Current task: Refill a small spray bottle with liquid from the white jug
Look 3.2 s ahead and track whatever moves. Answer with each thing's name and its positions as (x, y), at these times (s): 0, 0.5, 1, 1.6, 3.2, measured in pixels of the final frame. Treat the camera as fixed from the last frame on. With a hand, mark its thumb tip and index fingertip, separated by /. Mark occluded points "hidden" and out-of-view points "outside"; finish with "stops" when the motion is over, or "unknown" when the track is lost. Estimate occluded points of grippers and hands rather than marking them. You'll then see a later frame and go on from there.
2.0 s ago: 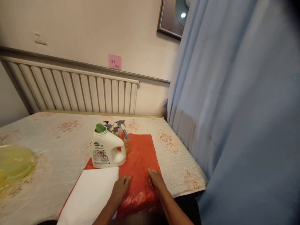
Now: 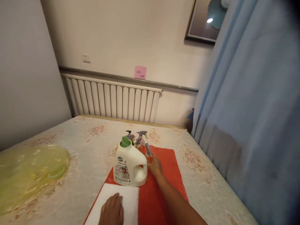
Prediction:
clear yellow spray bottle: hidden (149, 160) (154, 160) (161, 199) outside
gray and white spray head with tube: hidden (148, 149) (158, 147) (173, 171) outside
left hand: (119, 205)/(122, 197) (119, 205)/(122, 197) (119, 206)/(122, 197) (133, 204)/(131, 192) outside

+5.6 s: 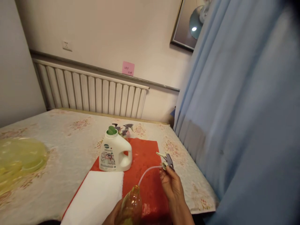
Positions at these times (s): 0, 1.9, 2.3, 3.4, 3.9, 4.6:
clear yellow spray bottle: hidden hidden (125, 187) (120, 173) (121, 175) (122, 177)
gray and white spray head with tube: (167, 162) (145, 164) (144, 164) (141, 166) stops
right hand: (165, 167)/(167, 164) (144, 163)/(145, 165) unknown

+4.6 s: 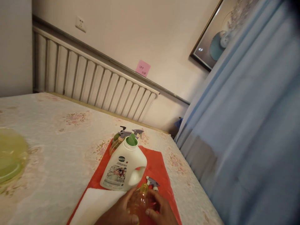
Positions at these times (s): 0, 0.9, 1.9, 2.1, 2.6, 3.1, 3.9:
clear yellow spray bottle: (141, 205) (137, 201) (138, 203) (140, 205) (140, 208) (141, 212) (132, 186)
white jug with green spout: (124, 167) (124, 167) (124, 167) (121, 165) (110, 163) (123, 150) (179, 177)
left hand: outside/(143, 186) (137, 219)/(142, 185) outside/(143, 187) outside/(141, 190) outside/(141, 194) outside/(144, 197) (130, 199)/(131, 172)
right hand: (146, 213)/(144, 193) (150, 194)/(147, 185) (134, 168)/(134, 162) (132, 166)/(132, 160) (122, 162)/(124, 157) (138, 149)/(138, 144) (188, 169)/(187, 165)

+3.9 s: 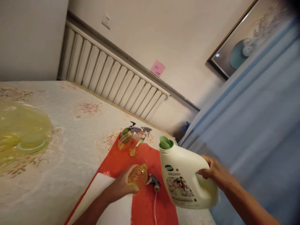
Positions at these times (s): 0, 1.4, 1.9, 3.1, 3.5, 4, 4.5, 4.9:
white jug with green spout: (186, 178) (186, 199) (187, 200) stops
right hand: (197, 172)/(195, 168) (188, 191)/(180, 177) (192, 194)/(181, 179) (191, 195)/(182, 181) (192, 195)/(181, 178) stops

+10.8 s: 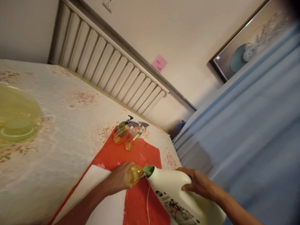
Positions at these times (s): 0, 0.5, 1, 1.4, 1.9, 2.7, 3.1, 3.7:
clear yellow spray bottle: (133, 175) (134, 175) (135, 175) (136, 183) (140, 195) (139, 196) (141, 196) (143, 196)
white jug with green spout: (180, 197) (180, 197) (176, 191) (171, 168) (147, 153) (128, 153) stops
left hand: (130, 185)/(135, 168) (130, 185)/(136, 167) (130, 186)/(134, 163) (132, 196)/(137, 170) (133, 214)/(140, 180) (135, 217)/(143, 183) unknown
right hand: (184, 189)/(176, 178) (184, 189)/(175, 178) (187, 184)/(184, 180) (184, 166)/(184, 162) (160, 156)/(160, 149) (141, 156)/(141, 149) (150, 161)/(151, 154) (151, 179)/(151, 176)

